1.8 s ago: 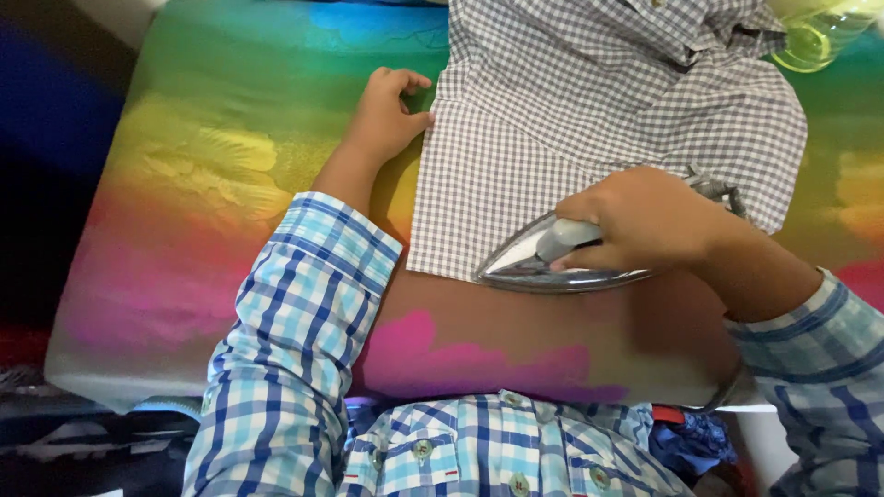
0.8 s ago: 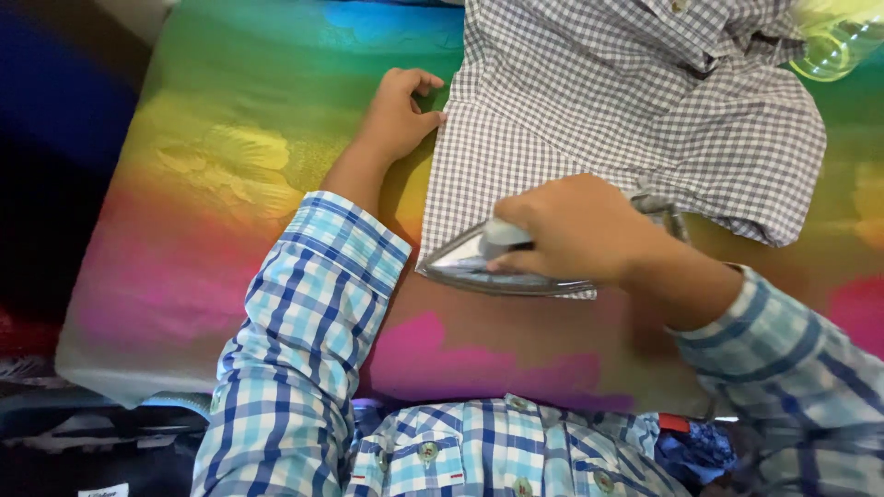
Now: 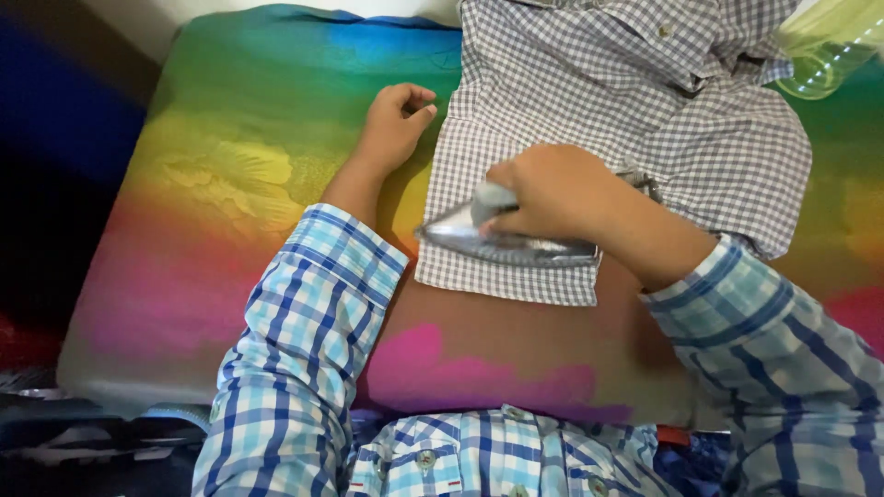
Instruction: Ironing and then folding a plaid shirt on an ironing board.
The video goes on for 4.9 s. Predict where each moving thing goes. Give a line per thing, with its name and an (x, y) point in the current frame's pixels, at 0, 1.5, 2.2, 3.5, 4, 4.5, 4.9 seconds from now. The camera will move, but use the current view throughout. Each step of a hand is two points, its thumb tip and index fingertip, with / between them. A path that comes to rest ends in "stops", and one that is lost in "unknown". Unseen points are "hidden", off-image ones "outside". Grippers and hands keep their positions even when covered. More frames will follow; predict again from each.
silver iron with grey handle: (518, 229) (571, 150) (594, 190) (516, 141) (516, 167) (511, 218) (509, 257)
left hand: (431, 106)/(432, 102) (440, 135)/(452, 112) (435, 134)/(450, 119) (415, 96)/(427, 99) (408, 92)/(421, 92) (444, 120)/(437, 105) (445, 130)/(436, 107)
right hand: (488, 233)/(499, 207) (539, 117)/(581, 90) (562, 175)/(595, 151) (479, 128)/(509, 98) (480, 164)/(501, 136) (480, 214)/(507, 188) (472, 266)/(498, 234)

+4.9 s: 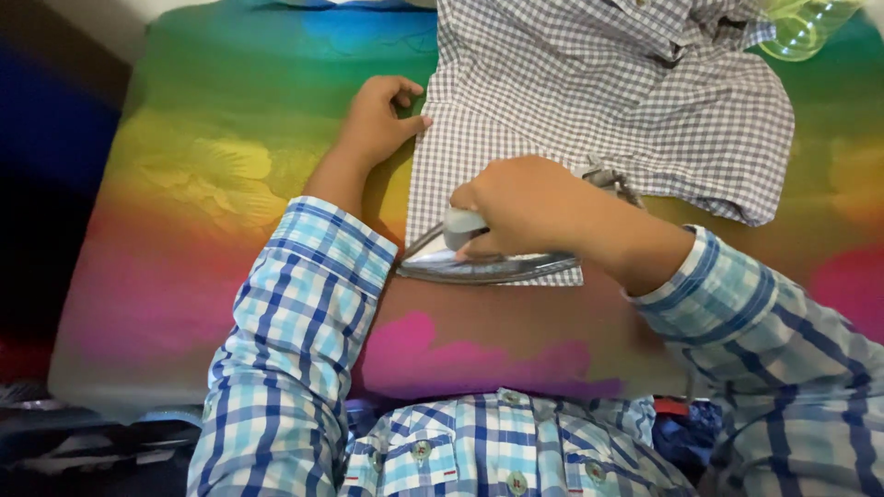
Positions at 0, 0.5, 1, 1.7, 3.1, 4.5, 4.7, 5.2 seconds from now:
silver iron with grey handle: (497, 248) (546, 269) (531, 282) (597, 244) (506, 118) (556, 161) (552, 143) (513, 144)
left hand: (429, 121)/(419, 97) (428, 119)/(420, 97) (428, 120)/(420, 101) (420, 122)/(417, 98) (422, 122)/(408, 77) (420, 121)/(411, 81) (415, 116)/(411, 85) (403, 99)/(406, 87)
right hand: (460, 259)/(485, 225) (518, 284)/(539, 258) (501, 297)/(521, 265) (573, 243)/(578, 208) (468, 93)/(503, 61) (523, 144)/(557, 119) (520, 116)/(560, 92) (478, 122)/(516, 100)

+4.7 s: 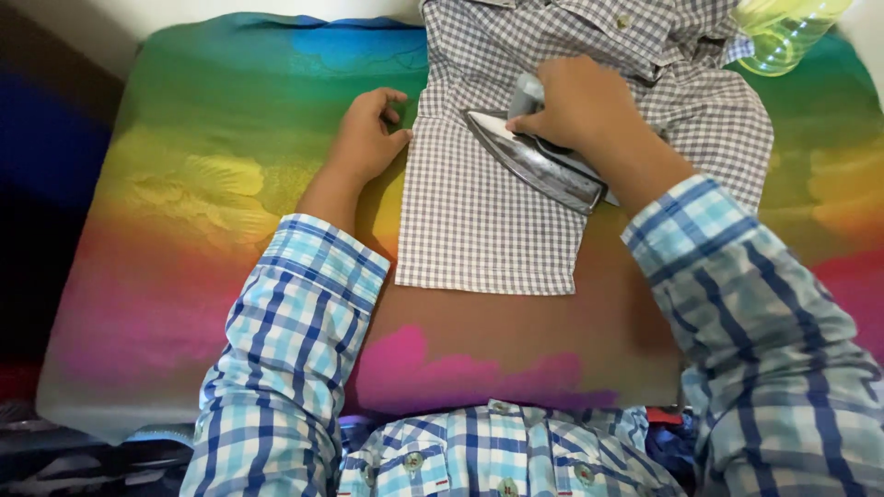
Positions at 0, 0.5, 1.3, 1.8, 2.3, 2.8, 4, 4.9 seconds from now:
silver iron with grey handle: (541, 155) (504, 156) (490, 188) (503, 237) (537, 268) (479, 272) (616, 282) outside
left hand: (409, 131)/(405, 101) (397, 114)/(400, 102) (419, 133)/(404, 104) (418, 139)/(406, 105) (416, 140)/(406, 106) (417, 139)/(407, 108) (413, 145)/(407, 109) (420, 138)/(413, 107)
right hand: (510, 129)/(548, 106) (470, 135)/(506, 114) (456, 183)/(476, 154) (471, 239)/(489, 210) (514, 282)/(537, 254) (447, 281)/(468, 251) (581, 286)/(600, 254) outside

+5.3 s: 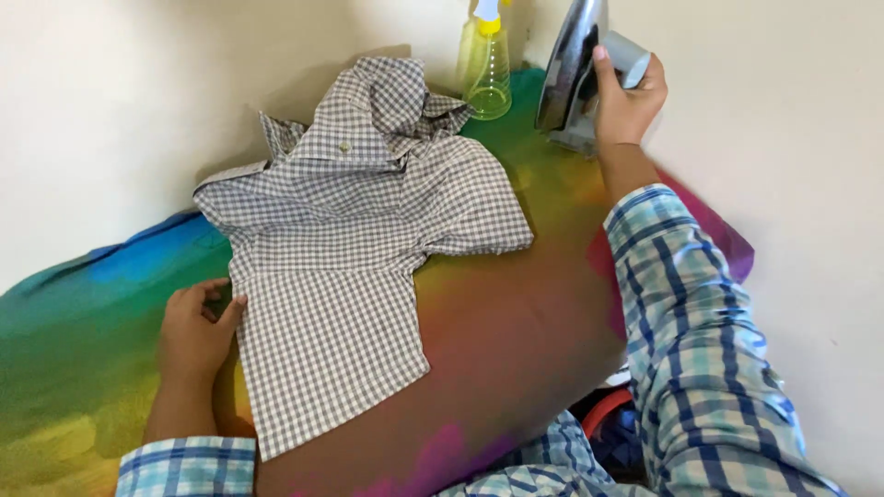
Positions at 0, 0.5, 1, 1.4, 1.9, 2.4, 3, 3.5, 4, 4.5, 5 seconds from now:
silver iron with grey handle: (586, 77) (586, 85) (530, 115) stops
grey and white plaid shirt: (352, 235) (352, 235) (345, 236) (326, 237) (317, 267) (329, 270) (330, 258) (263, 238) (234, 263) (222, 250) (282, 280)
left hand: (239, 300)/(225, 284) (242, 292)/(227, 280) (235, 270)/(228, 273) (157, 309)/(159, 312) (163, 368)/(154, 342) (274, 311)/(290, 286) (180, 292)/(204, 282) (76, 300)/(106, 287) (134, 353)/(116, 302) (147, 342)/(183, 297) (215, 358)/(241, 331)
right hand: (601, 48)/(616, 56) (605, 73)/(618, 76) (472, 134)/(494, 125) (477, 151)/(473, 142) (439, 243)/(408, 167) (352, 185)/(355, 153) (416, 145)/(398, 133) (383, 142)/(373, 120) (411, 229)/(403, 190) (364, 211)/(356, 214) (375, 195)/(366, 175)

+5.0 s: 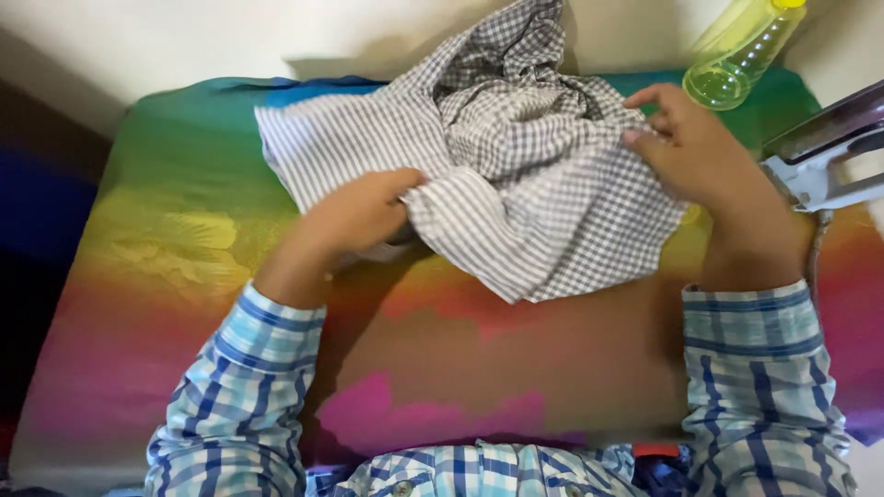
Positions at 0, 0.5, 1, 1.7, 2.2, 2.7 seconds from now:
grey and white plaid shirt: (490, 173) (507, 207) (508, 198) (502, 203) (544, 173) (475, 144)
left hand: (402, 208)/(428, 198) (464, 262)/(482, 183) (408, 195)/(396, 160) (373, 195)/(374, 198) (485, 299)/(483, 306) (482, 253)/(486, 226)
right hand: (626, 138)/(624, 113) (578, 227)/(589, 123) (582, 225)/(582, 168) (578, 178)/(574, 161) unknown

